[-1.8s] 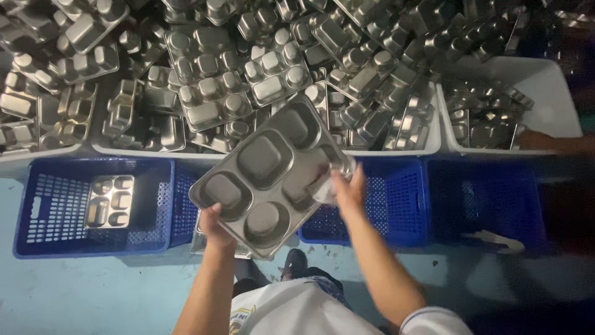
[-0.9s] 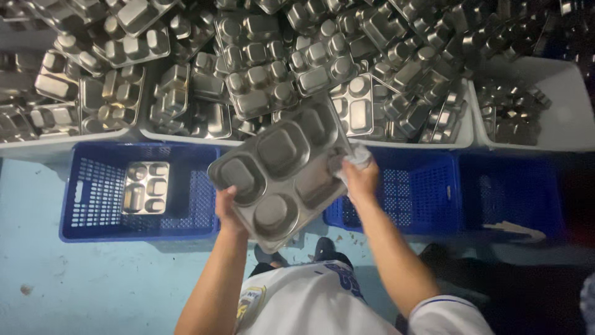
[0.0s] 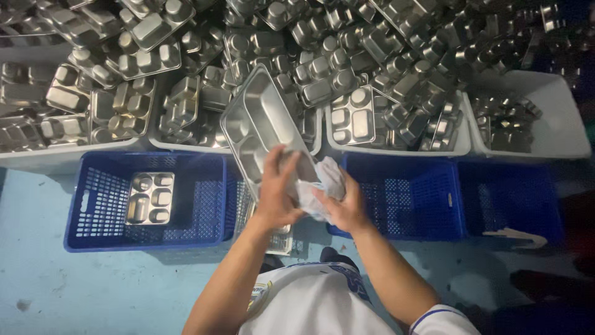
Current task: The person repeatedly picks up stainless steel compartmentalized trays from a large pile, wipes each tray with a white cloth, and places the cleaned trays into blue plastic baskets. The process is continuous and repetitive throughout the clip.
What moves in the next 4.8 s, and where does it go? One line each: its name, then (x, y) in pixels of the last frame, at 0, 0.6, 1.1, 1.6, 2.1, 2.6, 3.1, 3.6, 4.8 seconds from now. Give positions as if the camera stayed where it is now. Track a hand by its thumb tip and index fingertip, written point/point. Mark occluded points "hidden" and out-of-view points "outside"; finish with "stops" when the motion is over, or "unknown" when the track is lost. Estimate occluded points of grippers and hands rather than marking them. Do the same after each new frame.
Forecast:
white cloth: (321, 188) (289, 174) (352, 161) (292, 191) (303, 248) (304, 214) (322, 163) (329, 129) (327, 133)
steel compartment tray: (268, 138) (295, 185) (285, 193) (263, 192) (273, 223) (268, 195) (267, 164) stops
left hand: (315, 205)/(293, 150) (257, 196)/(279, 173) (230, 206)/(248, 181) (248, 198)/(253, 187) (249, 237)/(233, 229) (264, 229)/(252, 222) (301, 153)/(307, 149) (326, 130)/(327, 122) (334, 105)/(329, 81)
right hand: (318, 191)/(324, 165) (288, 204)/(278, 187) (357, 164)/(352, 156) (299, 223)/(291, 197) (300, 228)/(304, 224) (309, 208)/(310, 204) (344, 160)/(338, 151) (351, 134)/(345, 130) (344, 118)/(333, 117)

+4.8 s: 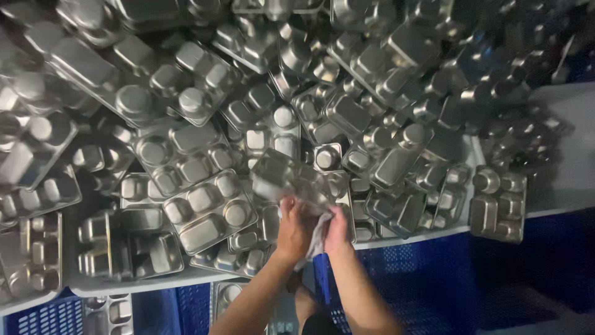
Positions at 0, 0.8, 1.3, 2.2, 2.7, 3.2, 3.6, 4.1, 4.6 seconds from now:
white cloth: (314, 233) outside outside outside (453, 329) (467, 325) outside outside outside
steel compartment tray: (292, 182) outside outside outside outside outside outside outside outside
left hand: (316, 220)/(302, 199) outside/(298, 308) outside outside outside outside outside outside outside
right hand: (332, 207)/(318, 203) outside outside outside (426, 333)/(456, 298) outside/(424, 321) outside outside outside

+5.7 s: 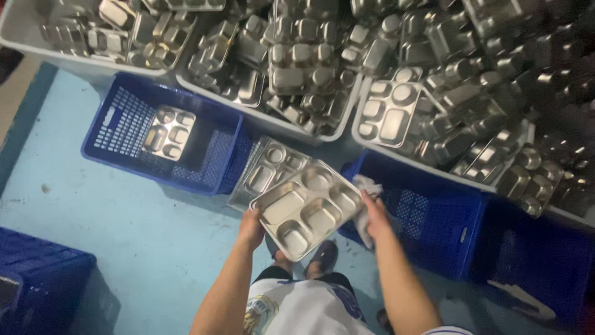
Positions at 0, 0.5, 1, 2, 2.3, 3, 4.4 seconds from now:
white cloth: (367, 205) (297, 223) (325, 159) (337, 138) (335, 140) (406, 84) (434, 228)
steel compartment tray: (306, 208) (273, 176) (271, 159) stops
steel compartment tray: (303, 67) (303, 67) (303, 67) (294, 61) (294, 64) (373, 69) (523, 184)
left hand: (261, 207)/(266, 198) (246, 192)/(226, 191) (313, 168)/(313, 156) (316, 103)/(308, 79) (311, 100)/(308, 81) (357, 137)/(355, 75) (494, 213)/(490, 129)
right hand: (360, 193)/(357, 192) (294, 215)/(309, 208) (328, 173)/(331, 158) (343, 142)/(338, 140) (338, 147)/(331, 145) (376, 113)/(381, 89) (453, 206)/(486, 170)

